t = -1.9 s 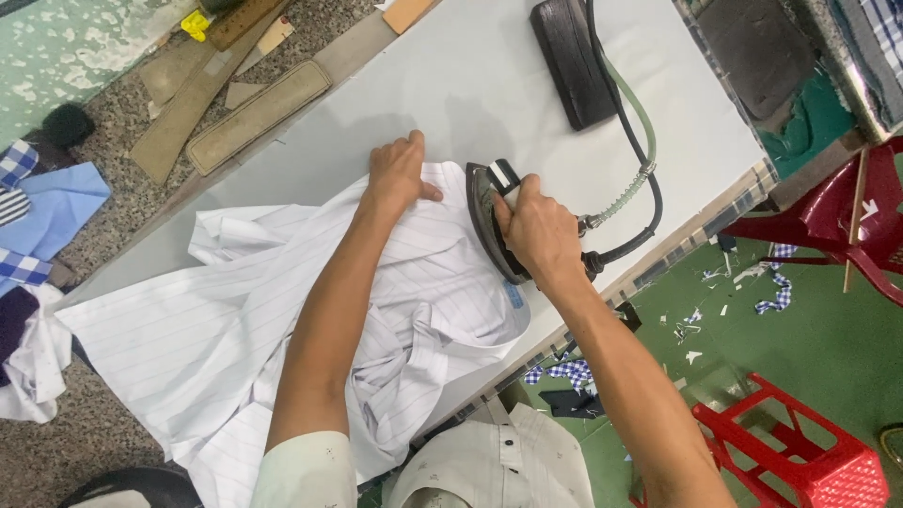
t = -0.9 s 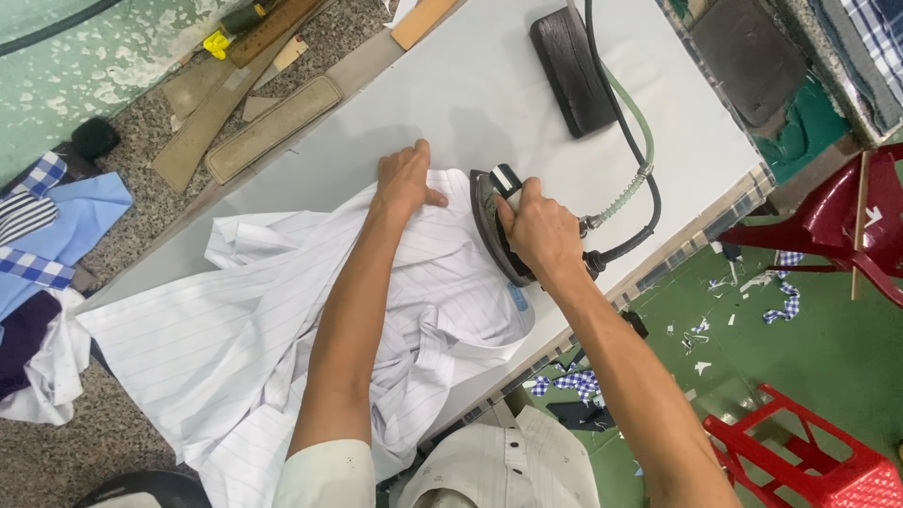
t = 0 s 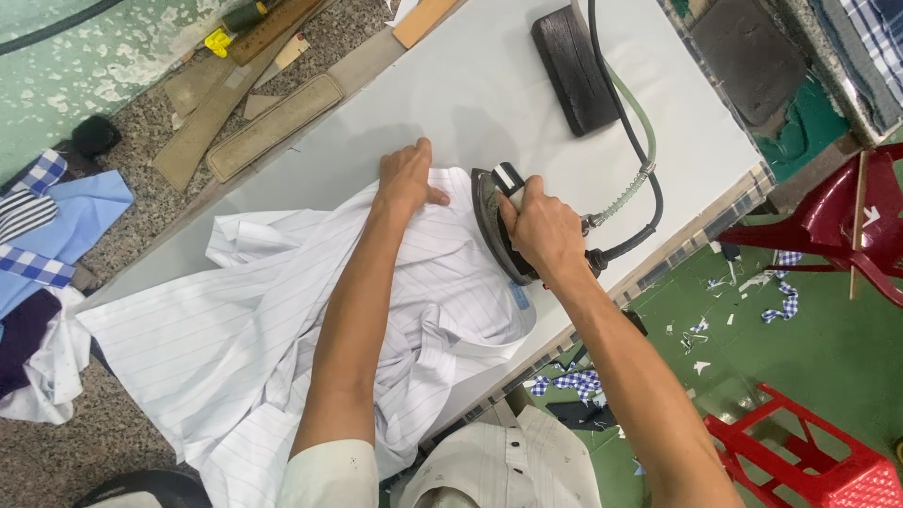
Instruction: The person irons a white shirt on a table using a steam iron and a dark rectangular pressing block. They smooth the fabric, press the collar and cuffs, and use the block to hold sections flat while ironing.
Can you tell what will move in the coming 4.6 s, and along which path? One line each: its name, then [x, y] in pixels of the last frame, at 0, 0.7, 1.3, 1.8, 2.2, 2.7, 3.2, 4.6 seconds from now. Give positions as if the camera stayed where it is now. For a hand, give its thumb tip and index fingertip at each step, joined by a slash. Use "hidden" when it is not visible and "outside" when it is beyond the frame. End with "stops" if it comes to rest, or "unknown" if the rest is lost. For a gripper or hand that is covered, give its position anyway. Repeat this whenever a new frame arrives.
steam iron: [515, 226] [515, 225] [513, 218] [584, 239] [813, 85] [784, 48] [783, 57] [783, 57]
dark rectangular pressing block: [574, 71] [574, 71] [574, 71] [574, 71] [574, 71] [574, 71] [571, 72] [499, 217]
right hand: [497, 201]/[528, 204] [497, 200]/[526, 204] [495, 190]/[525, 196] [563, 245]/[580, 233] [833, 42]/[855, 50] [787, 87]/[841, 25] [543, 76]/[569, 26] [470, 214]/[482, 183]

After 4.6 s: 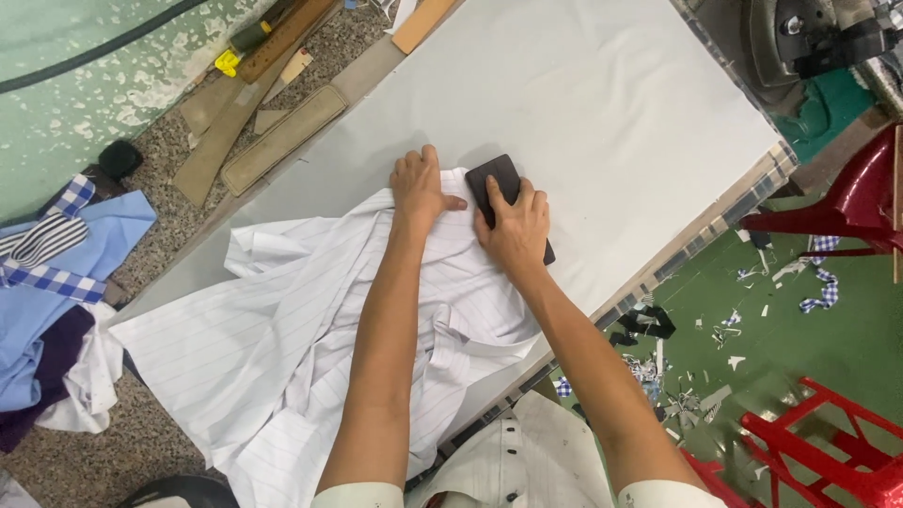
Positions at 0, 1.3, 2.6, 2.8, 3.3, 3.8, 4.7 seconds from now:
dark rectangular pressing block: [509, 212] [509, 213] [511, 214] [512, 214] [561, 134] [646, 197] [676, 199]
left hand: [464, 206]/[434, 166] [463, 208]/[431, 168] [464, 208]/[434, 169] [464, 208]/[435, 169] [461, 207]/[432, 174] [493, 226]/[474, 149] [549, 157]/[527, 125]
right hand: [480, 211]/[490, 179] [479, 212]/[490, 181] [481, 212]/[492, 180] [482, 210]/[492, 180] [528, 136]/[537, 101] [616, 213]/[612, 178] [641, 209]/[660, 160]

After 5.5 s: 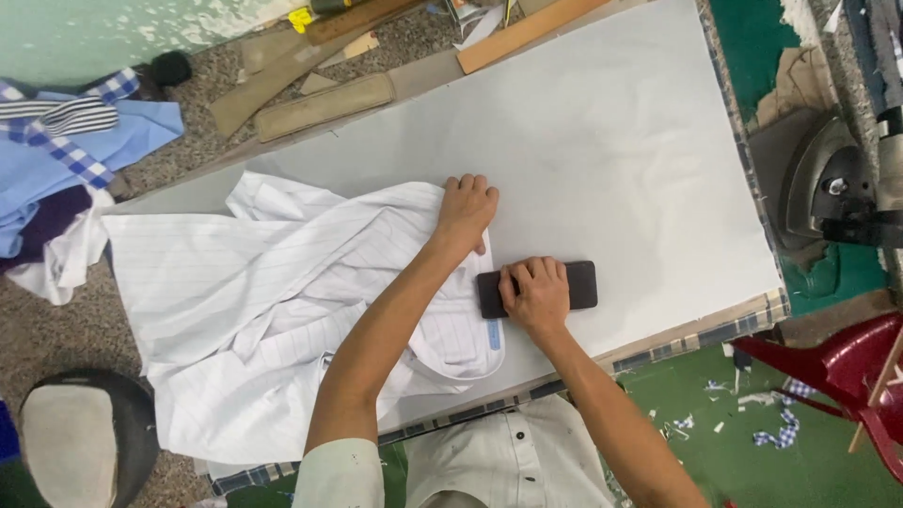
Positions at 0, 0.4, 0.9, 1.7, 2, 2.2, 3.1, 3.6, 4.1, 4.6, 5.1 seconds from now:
dark rectangular pressing block: [536, 289] [535, 247] [534, 273] [535, 275] [534, 244] [533, 253] [535, 269] [533, 248] [537, 287] [602, 240] [602, 173]
left hand: [478, 250]/[487, 201] [483, 217]/[472, 221] [480, 231]/[477, 235] [478, 239]/[468, 230] [484, 218]/[467, 211] [482, 222]/[473, 214] [486, 242]/[471, 255] [492, 219]/[472, 202] [487, 243]/[468, 255] [440, 358]/[441, 358] [437, 356]/[436, 357]
right hand: [506, 269]/[513, 275] [503, 221]/[512, 230] [502, 253]/[513, 261] [503, 256]/[513, 265] [499, 225]/[510, 235] [500, 234]/[511, 245] [501, 250]/[512, 263] [500, 226]/[511, 239] [505, 268]/[516, 280] [568, 278]/[565, 269] [484, 365]/[477, 358]

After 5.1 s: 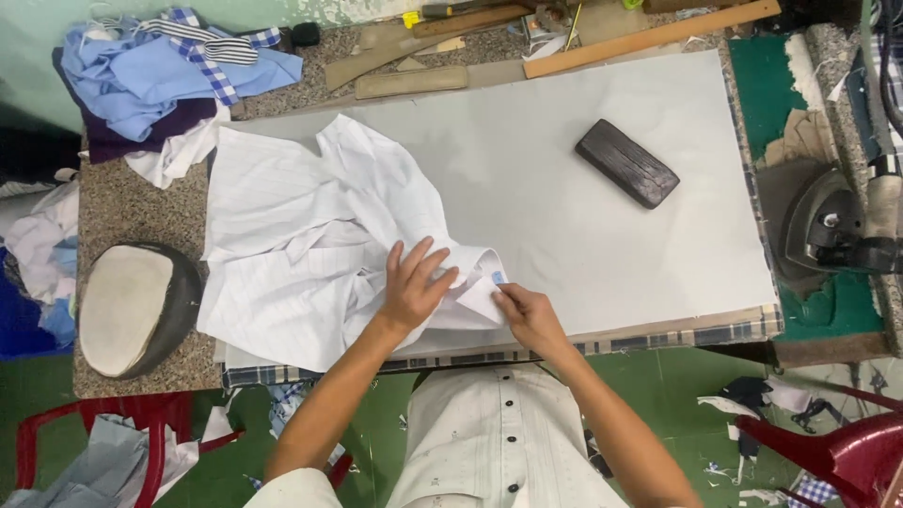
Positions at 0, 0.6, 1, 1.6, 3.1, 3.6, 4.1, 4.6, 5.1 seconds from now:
white pinstriped shirt: [336, 247] [332, 250] [339, 254] [339, 254] [342, 250] [343, 252] [339, 245] [157, 282] [343, 283]
left hand: [457, 273]/[456, 274] [465, 298]/[473, 292] [439, 325]/[417, 296] [466, 331]/[458, 322] [478, 300]/[478, 287] [496, 296]/[477, 265] [490, 290]/[473, 257] [16, 298]/outside [470, 271]/[464, 244]
right hand: [494, 298]/[488, 295] [485, 291]/[479, 300] [515, 269]/[511, 291] [498, 277]/[497, 301] [501, 293]/[498, 307] [496, 288]/[497, 301] [497, 287]/[490, 289] [266, 307]/[250, 301] [511, 281]/[513, 263]

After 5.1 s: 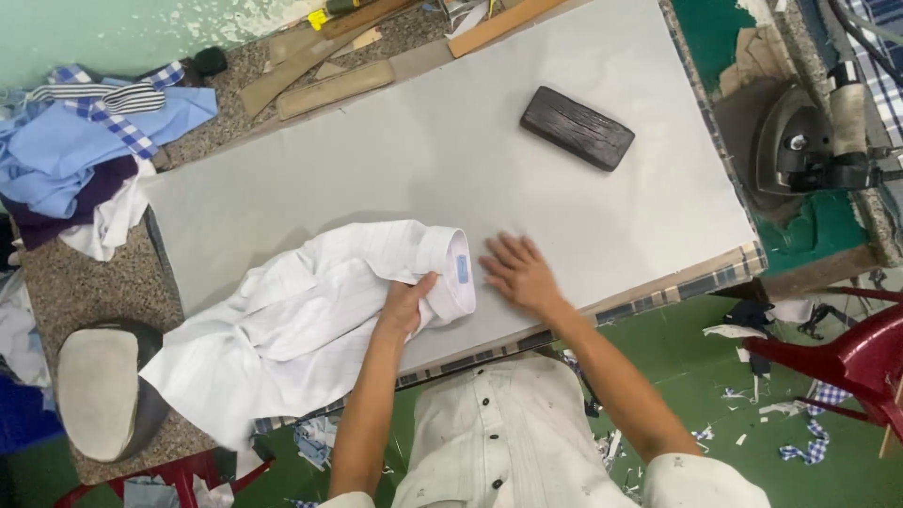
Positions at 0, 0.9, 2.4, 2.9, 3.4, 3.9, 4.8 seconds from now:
steam iron: [807, 141] [807, 141] [801, 141] [647, 251] [560, 280] stops
white pinstriped shirt: [310, 317] [282, 317] [381, 296] [364, 313] [353, 304] stops
left hand: [439, 275]/[428, 247] [357, 293]/[335, 267] [495, 262]/[459, 280] [499, 272]/[463, 263] [503, 266]/[471, 256] stops
right hand: [481, 276]/[480, 257] [425, 260]/[425, 256] [821, 100]/[822, 102] [645, 249]/[647, 215] [530, 273]/[552, 264] stops

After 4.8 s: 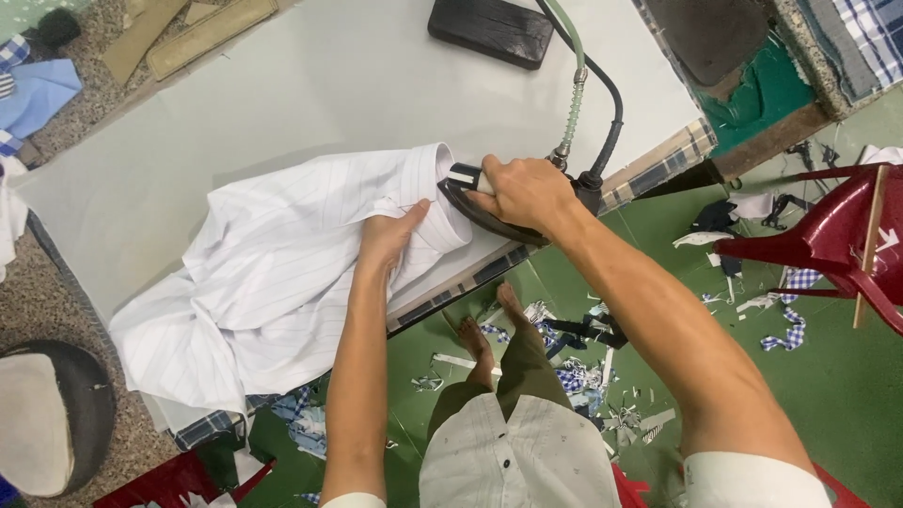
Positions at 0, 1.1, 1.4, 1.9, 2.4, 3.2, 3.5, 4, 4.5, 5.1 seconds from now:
steam iron: [508, 200] [503, 192] [506, 196] [498, 186] [522, 188] [524, 182] [526, 182] [530, 195] [516, 198] [495, 188]
white pinstriped shirt: [282, 271] [284, 268] [279, 277] [278, 272] [294, 263] [300, 265] [305, 265] [306, 264] [290, 271] [272, 279]
left hand: [441, 201]/[411, 192] [441, 202]/[412, 199] [440, 204]/[406, 201] [447, 212]/[419, 206] [446, 216]/[421, 209] [448, 215]/[421, 207] [449, 212]/[419, 204] [454, 210]/[419, 200] [449, 213]/[412, 207] [443, 193]/[413, 193]
right hand: [471, 197]/[495, 183] [479, 200]/[501, 180] [481, 205]/[501, 176] [482, 211]/[508, 193] [490, 212]/[515, 196] [476, 199]/[502, 187] [474, 196]/[501, 182] [478, 209]/[502, 197] [474, 200]/[500, 192] [460, 179]/[490, 175]

